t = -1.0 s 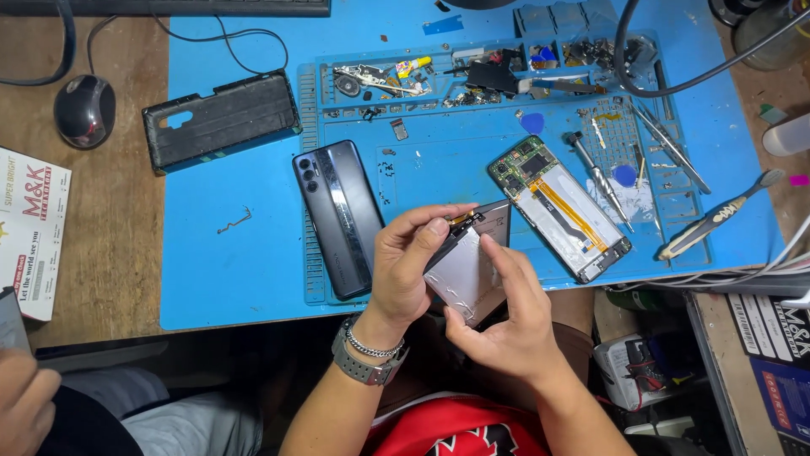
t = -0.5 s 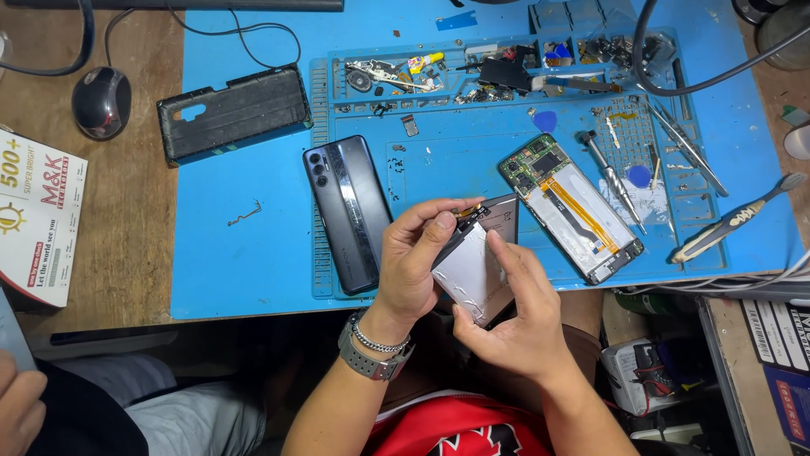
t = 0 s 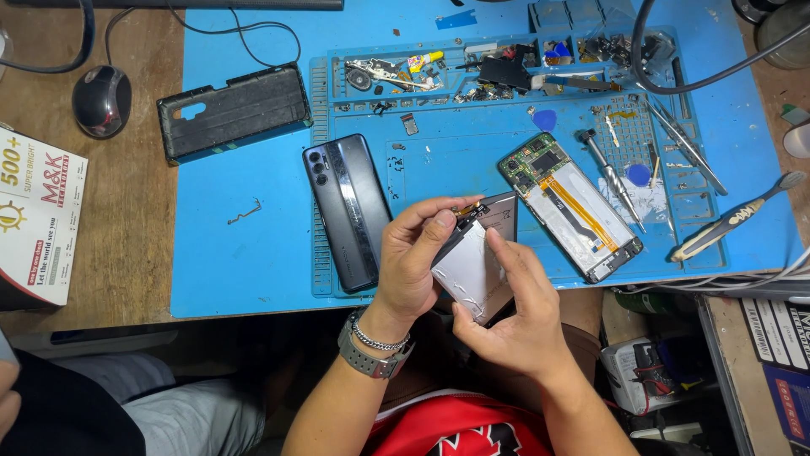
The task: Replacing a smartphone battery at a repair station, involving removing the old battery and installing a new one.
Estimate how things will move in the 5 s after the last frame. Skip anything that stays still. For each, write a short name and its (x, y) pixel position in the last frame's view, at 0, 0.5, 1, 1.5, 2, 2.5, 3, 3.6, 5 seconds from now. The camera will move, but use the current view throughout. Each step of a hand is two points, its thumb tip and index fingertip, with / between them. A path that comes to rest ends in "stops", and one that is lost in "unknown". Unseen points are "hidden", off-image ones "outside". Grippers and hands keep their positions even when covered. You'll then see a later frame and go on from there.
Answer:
white-label Tecno battery: (496, 231) (481, 233) (471, 247) stops
silver-grey Tecno battery with black edges: (468, 267) (508, 296) (538, 334) (541, 381) (517, 363) (523, 352) (516, 333) (520, 347) (529, 355)
left hand: (450, 216)/(465, 203) (463, 221)/(464, 191) (480, 269)/(498, 253) (511, 339)/(525, 329) (502, 327)/(497, 335) (516, 332)/(519, 324) (513, 325)/(511, 320) (505, 284)/(488, 309) (498, 310)/(493, 316)
right hand: (460, 301)/(492, 232) (489, 330)/(533, 258) (515, 377)/(566, 290) (591, 378)/(498, 361) (533, 369)/(492, 353) (524, 361)/(513, 308) (521, 356)/(511, 308) (527, 350)/(514, 299) (545, 354)/(525, 301)

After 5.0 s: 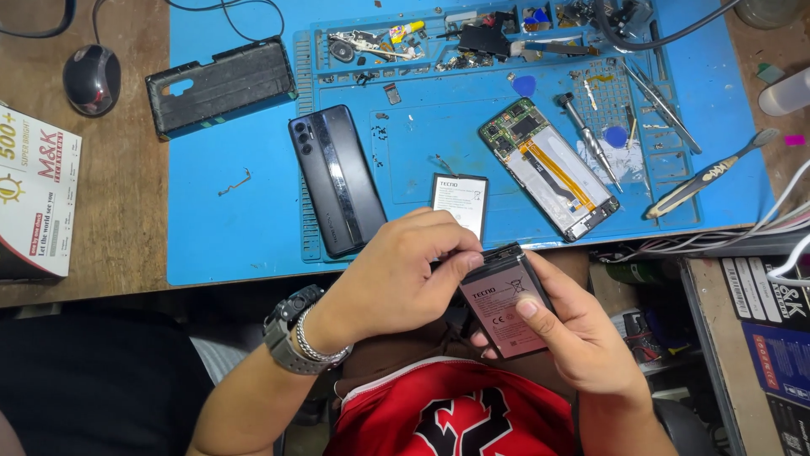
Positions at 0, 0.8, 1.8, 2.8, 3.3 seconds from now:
silver-grey Tecno battery with black edges: (508, 304) (495, 322) (614, 241) (682, 290) (626, 271)
opened phone body with orange flex cable: (548, 168) (548, 168) (548, 168) (554, 183) (392, 128)
left hand: (476, 260)/(472, 267) (476, 285)/(473, 292) (395, 205)/(316, 165) (515, 204)/(566, 147) (405, 174)/(365, 115)
right hand: (524, 305)/(506, 257) (514, 321)/(480, 288) (635, 247)/(626, 202) (709, 301)/(708, 249) (651, 277)/(640, 239)

